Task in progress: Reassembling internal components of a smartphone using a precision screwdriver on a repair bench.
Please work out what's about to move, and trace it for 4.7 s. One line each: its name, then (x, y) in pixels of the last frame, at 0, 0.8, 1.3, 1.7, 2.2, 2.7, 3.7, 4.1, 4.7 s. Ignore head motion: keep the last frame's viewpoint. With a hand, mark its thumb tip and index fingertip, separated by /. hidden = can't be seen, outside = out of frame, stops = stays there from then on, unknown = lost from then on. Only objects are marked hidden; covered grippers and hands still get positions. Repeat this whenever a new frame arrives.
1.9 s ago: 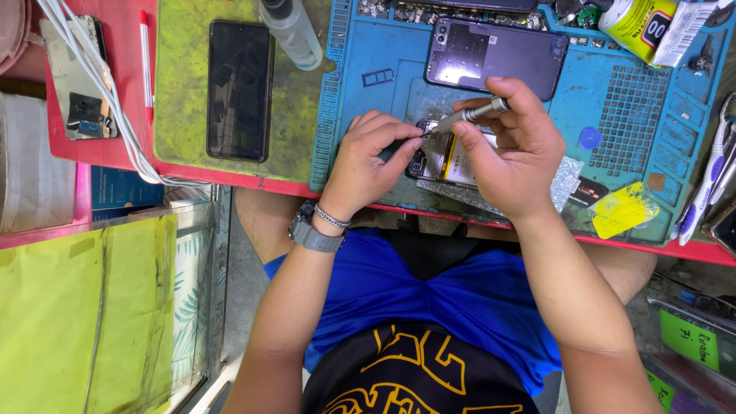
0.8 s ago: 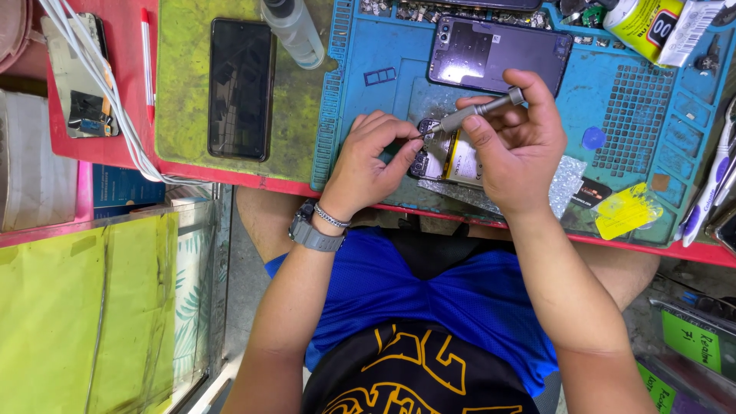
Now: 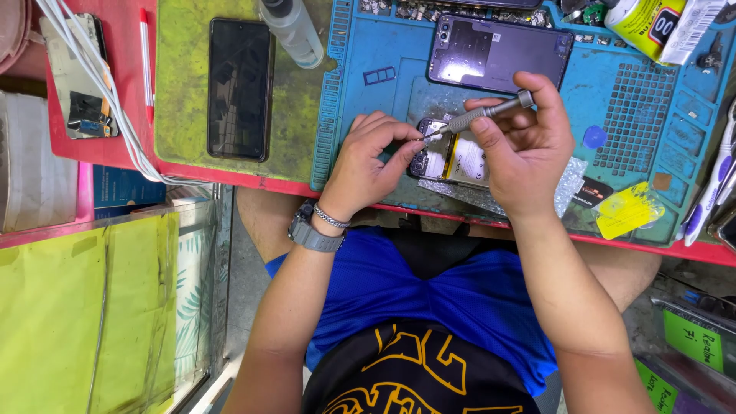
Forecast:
silver precision screwdriver: (477, 116) (477, 115) (483, 114) (482, 114) (478, 116) (481, 134) (410, 162) (468, 129) (466, 133)
left hand: (421, 144)/(420, 141) (421, 144)/(420, 141) (420, 144)/(419, 143) (416, 141)/(417, 144) (407, 134)/(409, 133) (409, 135)/(412, 136) (414, 140)/(416, 137) (417, 142)/(419, 139) (412, 136)/(419, 134)
right hand: (475, 121)/(516, 78) (477, 119)/(515, 79) (477, 118)/(520, 75) (476, 118)/(521, 76) (473, 124)/(516, 90) (478, 142)/(534, 88) (417, 166)/(403, 145) (471, 137)/(506, 103) (461, 142)/(496, 103)

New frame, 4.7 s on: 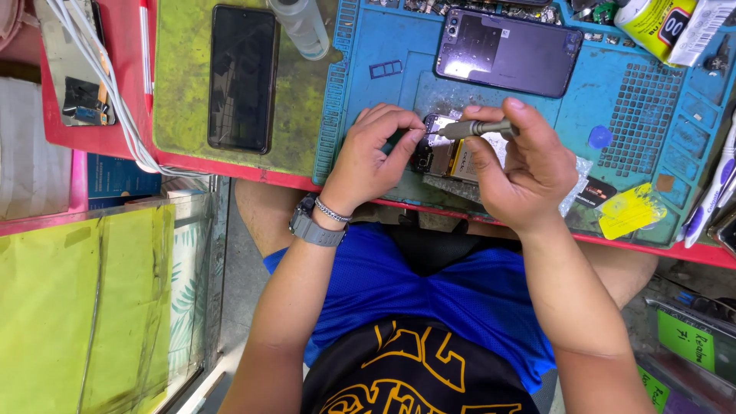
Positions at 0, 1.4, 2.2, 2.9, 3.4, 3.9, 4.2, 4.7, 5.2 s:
silver precision screwdriver: (474, 129) (456, 153) (444, 155) (468, 128) (463, 129) (462, 131) (443, 146) (431, 152) (423, 157)
right hand: (468, 138)/(507, 98) (459, 163)/(482, 125) (442, 161)/(453, 129) (458, 123)/(494, 89) (453, 124)/(485, 89) (448, 129)/(480, 96) (428, 147)/(447, 122) (423, 154)/(428, 127) (418, 162)/(417, 139)

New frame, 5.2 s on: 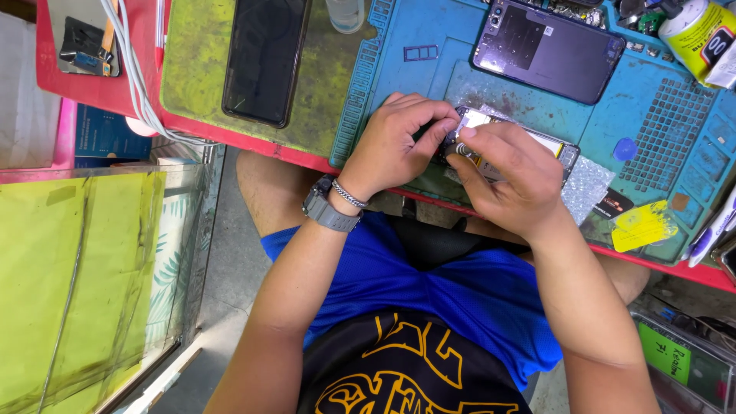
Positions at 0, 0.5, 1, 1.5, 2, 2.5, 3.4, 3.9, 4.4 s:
silver precision screwdriver: (461, 148) hidden hidden hidden (452, 151) (525, 126) (522, 124) (514, 128) (549, 113)
right hand: (453, 153)/(461, 128) (449, 160)/(439, 154) (445, 159)/(431, 156) (443, 160)/(425, 155) (452, 153)/(447, 134) (518, 138)/(586, 103) (512, 136)/(576, 103) (504, 139)/(562, 107) (540, 122)/(603, 87)

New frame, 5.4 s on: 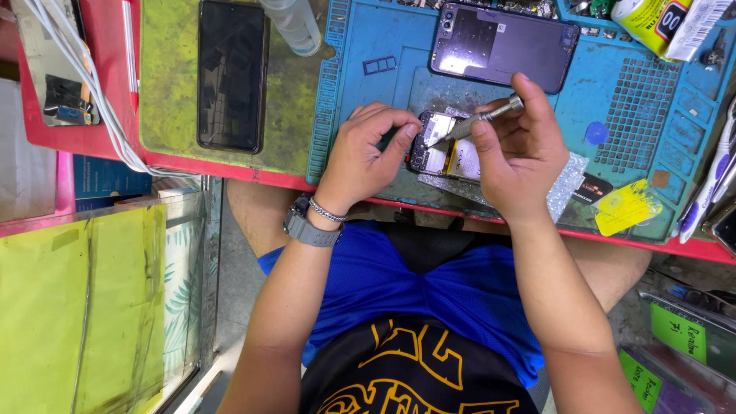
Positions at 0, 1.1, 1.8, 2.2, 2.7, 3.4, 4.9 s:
silver precision screwdriver: (477, 121) (425, 147) (425, 147) (425, 143) (469, 129) (449, 130) (483, 80)
right hand: (478, 123)/(518, 80) (431, 148)/(421, 138) (430, 150)/(411, 142) (427, 150)/(412, 139) (462, 142)/(496, 98) (442, 140)/(461, 109) (471, 73)/(515, 37)

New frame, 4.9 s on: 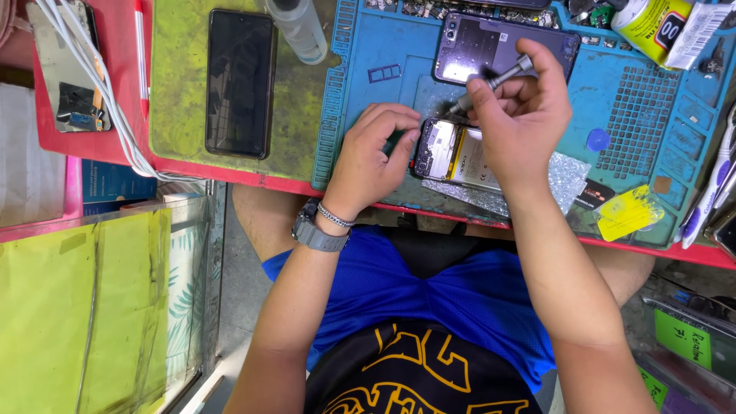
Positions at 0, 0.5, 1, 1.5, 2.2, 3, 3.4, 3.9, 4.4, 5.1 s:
silver precision screwdriver: (486, 87) (479, 86) (481, 84) (423, 120) (425, 112) (465, 127) (467, 130) (467, 127) (463, 129) (454, 129)
right hand: (474, 81)/(517, 46) (468, 77)/(506, 45) (469, 78)/(512, 41) (435, 122)/(411, 105) (425, 113)/(413, 96) (461, 137)/(494, 94) (465, 139)/(499, 96) (464, 139)/(498, 99) (462, 137)/(492, 99) (452, 134)/(465, 102)

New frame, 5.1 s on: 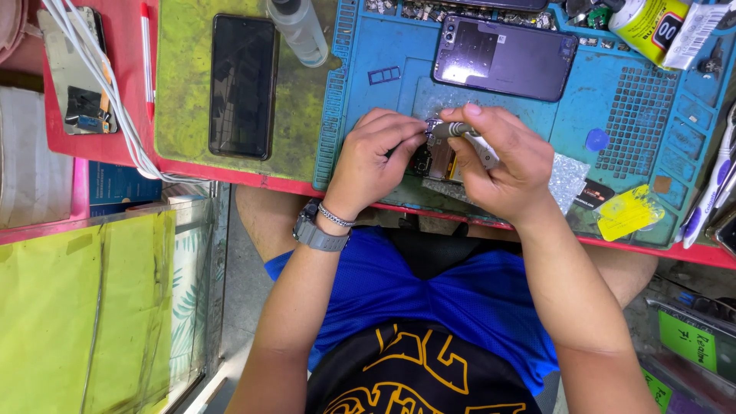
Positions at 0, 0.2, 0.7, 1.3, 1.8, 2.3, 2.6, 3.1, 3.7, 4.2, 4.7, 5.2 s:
silver precision screwdriver: (452, 130) (456, 125) (451, 124) (460, 121) (461, 119) (458, 120) (439, 126) (426, 129) (422, 128) (420, 125) (456, 115) (453, 135)
left hand: (419, 135)/(428, 131) (409, 124)/(424, 120) (413, 128)/(422, 125) (418, 132)/(420, 129) (417, 132)/(422, 128) (411, 126)/(416, 126) (394, 123)/(404, 131) (412, 144)/(417, 143) (411, 146)/(418, 141) (410, 147)/(415, 146) (415, 133)/(419, 132) (423, 143)/(417, 145)
right hand: (450, 135)/(461, 103) (457, 130)/(471, 98) (452, 129)/(460, 98) (461, 128)/(487, 91) (462, 127)/(485, 88) (458, 126)/(470, 89) (440, 131)/(435, 103) (436, 126)/(415, 118) (438, 127)/(409, 117) (417, 130)/(404, 107) (449, 128)/(463, 84) (447, 143)/(469, 106)

